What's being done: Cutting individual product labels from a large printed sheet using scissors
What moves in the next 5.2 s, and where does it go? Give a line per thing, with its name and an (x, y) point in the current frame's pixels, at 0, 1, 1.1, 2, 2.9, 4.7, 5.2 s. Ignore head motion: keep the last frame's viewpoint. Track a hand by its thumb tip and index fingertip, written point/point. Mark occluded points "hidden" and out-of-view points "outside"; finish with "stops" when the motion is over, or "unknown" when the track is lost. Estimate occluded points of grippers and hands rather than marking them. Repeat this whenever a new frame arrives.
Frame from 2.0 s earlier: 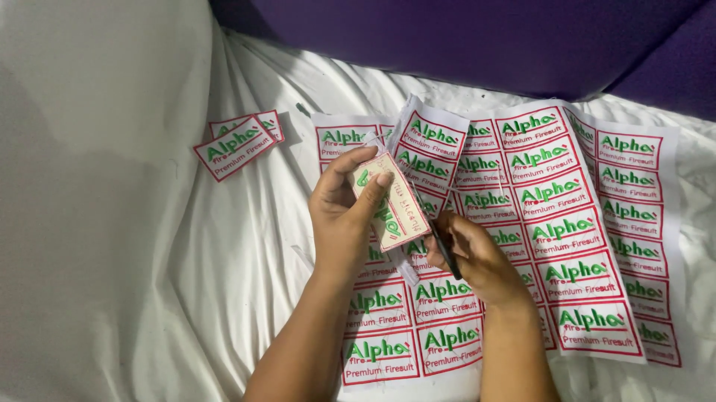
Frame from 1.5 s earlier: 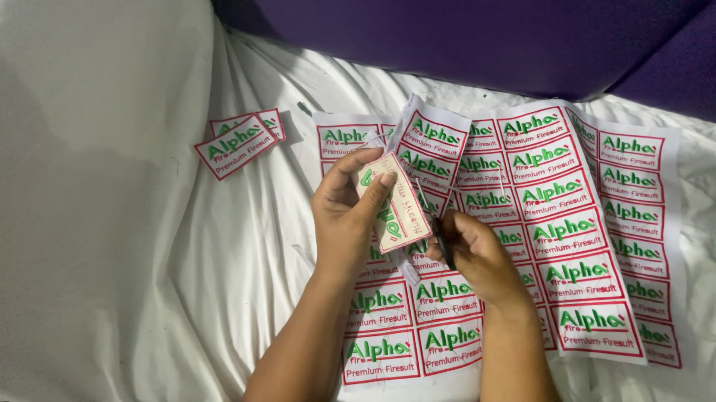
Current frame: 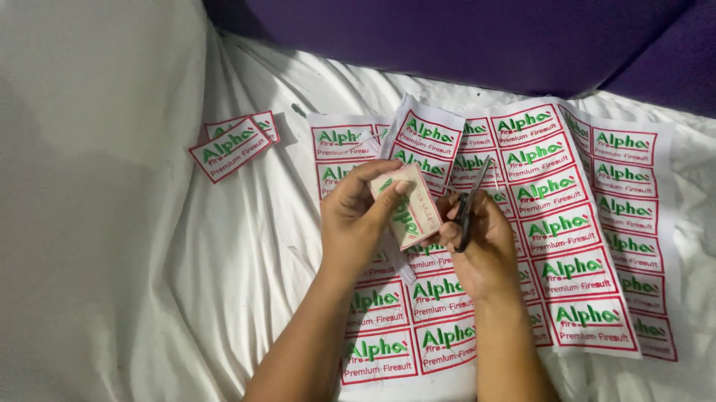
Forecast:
black-handled scissors: (469, 201) (486, 193) (490, 192) (489, 187) (498, 190) (498, 193) (493, 208)
single Alpha label: (407, 205) (426, 200) (427, 199) (427, 186) (425, 204) (452, 186) (440, 203)
left hand: (403, 185)/(395, 160) (388, 174)/(396, 170) (389, 176)/(399, 170) (396, 183)/(407, 173) (423, 203)/(417, 177) unknown
right hand: (429, 223)/(453, 214) (457, 204)/(482, 200) (460, 204)/(484, 199) (461, 203)/(483, 198) (468, 204)/(492, 203) (479, 191)/(502, 202) (469, 206)/(495, 215)

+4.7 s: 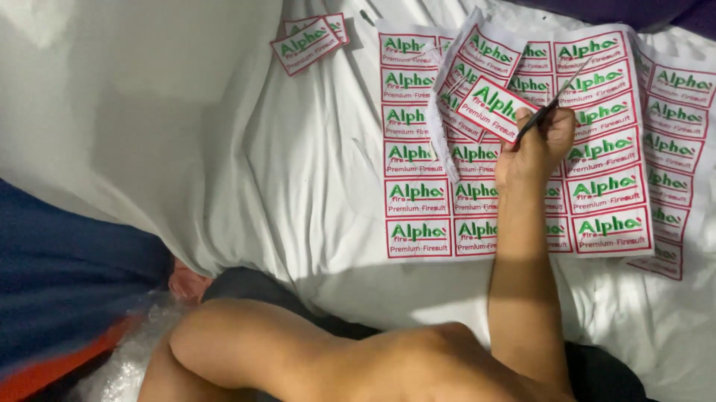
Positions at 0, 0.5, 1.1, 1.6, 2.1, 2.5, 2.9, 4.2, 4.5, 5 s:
black-handled scissors: (545, 111) (540, 118) (482, 68) (460, 19) (514, 120) (486, 107) (529, 118) (537, 172) (520, 172) (499, 177)
single Alpha label: (498, 109) (482, 122) (426, 95) (322, 62) stops
fabric strip of three Alpha labels: (472, 80) (472, 80) (472, 80) (472, 80) (472, 80) (465, 86) (581, 30) (521, 125) (501, 125) (473, 131)
right hand: (526, 108)/(547, 119) (517, 115)/(540, 125) (462, 80)/(487, 88) (444, 30)/(451, 34) (496, 125)/(510, 134) (476, 123)/(498, 123) (518, 130)/(541, 138) (509, 166)/(528, 176) (495, 172)/(515, 174) (471, 173)/(494, 177)

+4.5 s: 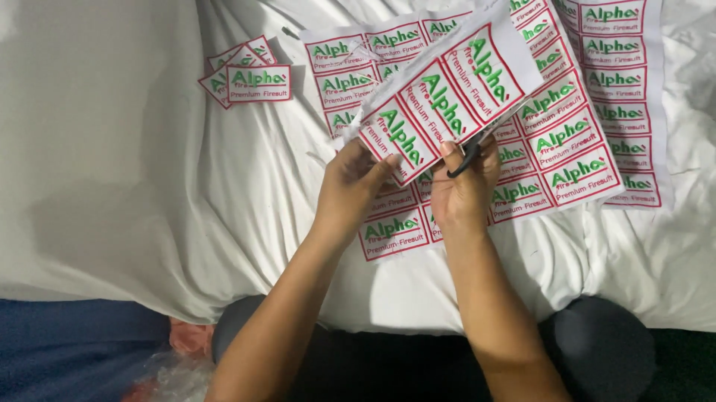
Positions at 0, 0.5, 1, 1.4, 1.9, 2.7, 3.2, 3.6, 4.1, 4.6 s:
black-handled scissors: (475, 143) (452, 153) (400, 145) (398, 143) (426, 99) (423, 102) stops
fabric strip of three Alpha labels: (441, 103) (396, 120) (286, 80) outside outside outside outside outside outside outside
left hand: (399, 155)/(392, 151) (374, 142)/(370, 146) (317, 105)/(307, 100) (347, 50)/(337, 48) (387, 45)/(372, 41) (397, 46)/(381, 44) stops
right hand: (451, 149)/(471, 146) (424, 156)/(448, 155) (380, 159)/(396, 162) (387, 154)/(395, 155) (420, 113)/(418, 117) (420, 118)/(416, 120) (418, 120)/(414, 119) (421, 120)/(416, 121) (419, 120)/(415, 123) (418, 116)/(420, 121)

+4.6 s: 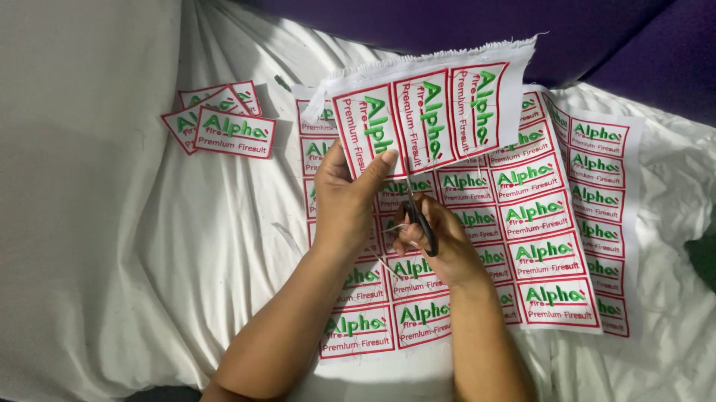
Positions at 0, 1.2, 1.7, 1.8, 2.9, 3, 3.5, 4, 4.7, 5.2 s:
fabric strip of three Alpha labels: (424, 121) (431, 123) (431, 124) (430, 124) (425, 142) (424, 143) (422, 140) (431, 147) (441, 154) (437, 151)
left hand: (394, 151)/(378, 140) (401, 155)/(385, 140) (398, 157)/(383, 139) (399, 156)/(384, 139) (386, 154)/(372, 148) (386, 153)/(372, 149) (383, 153)/(369, 149) (397, 159)/(383, 153) (404, 165)/(390, 159) (402, 162)/(388, 159)
right hand: (406, 224)/(407, 225) (412, 225)/(418, 234) (414, 227)/(418, 234) (413, 228)/(420, 235) (407, 233)/(404, 227) (409, 234)/(404, 225) (404, 231)/(413, 235) (410, 231)/(417, 234) (413, 232)/(428, 240) (412, 229)/(424, 238)

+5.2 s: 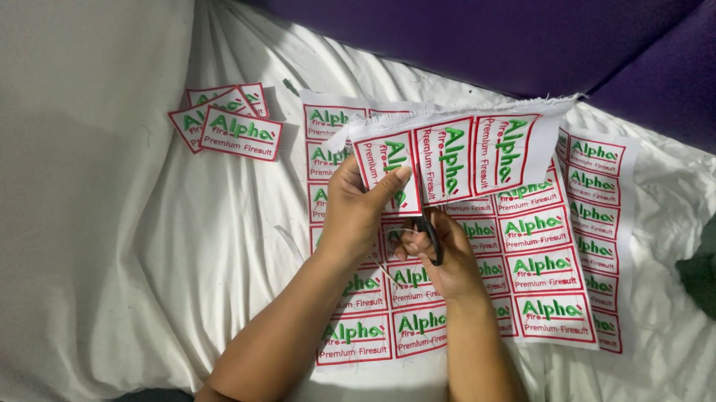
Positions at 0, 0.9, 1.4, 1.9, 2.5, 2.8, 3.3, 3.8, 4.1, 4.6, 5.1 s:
fabric strip of three Alpha labels: (444, 161) (433, 167) (443, 180) (439, 177) (443, 183) (441, 179) (428, 186) (436, 186) (437, 187) (440, 190) (444, 194)
left hand: (410, 170)/(395, 166) (393, 157)/(378, 164) (399, 162)/(382, 174) (396, 163)/(382, 176) (402, 172)/(391, 183) (395, 165)/(392, 178) (404, 170)/(399, 189) (407, 165)/(397, 189) (400, 170)/(392, 195) (405, 168)/(393, 195) (414, 173)/(397, 203)
right hand: (415, 236)/(426, 246) (409, 239)/(413, 237) (410, 243)/(411, 243) (410, 240)/(408, 233) (411, 239)/(411, 240) (407, 240)/(412, 236) (410, 241)/(409, 226) (408, 247)/(412, 228) (405, 247)/(411, 229) (407, 246)/(412, 219) (412, 247)/(421, 210)

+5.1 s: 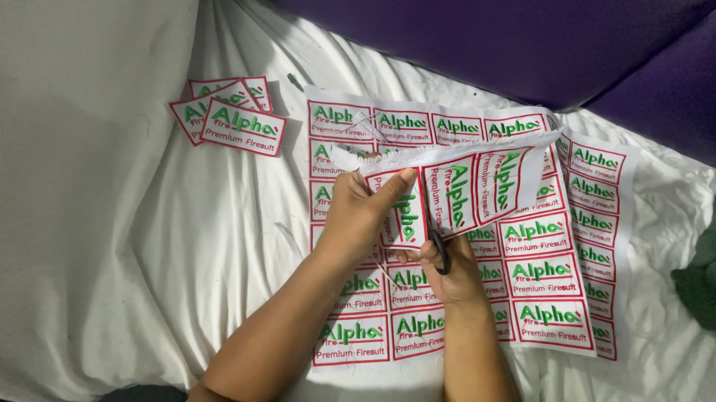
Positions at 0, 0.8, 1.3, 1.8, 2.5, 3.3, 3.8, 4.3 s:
fabric strip of three Alpha labels: (451, 197) (455, 200) (455, 200) (456, 204) (459, 207) (464, 211) (465, 211) (458, 205)
left hand: (422, 174)/(403, 204) (416, 173)/(407, 191) (418, 164)/(408, 186) (418, 175)/(390, 198) (419, 177)/(389, 201) (428, 182)/(418, 188) (437, 174)/(417, 186) (430, 178)/(420, 189)
right hand: (413, 249)/(424, 212) (415, 246)/(424, 213) (419, 251)/(430, 211) (424, 244)/(429, 252) (415, 246)/(428, 201) (416, 246)/(425, 199) (418, 247)/(432, 203) (441, 238)/(420, 225)

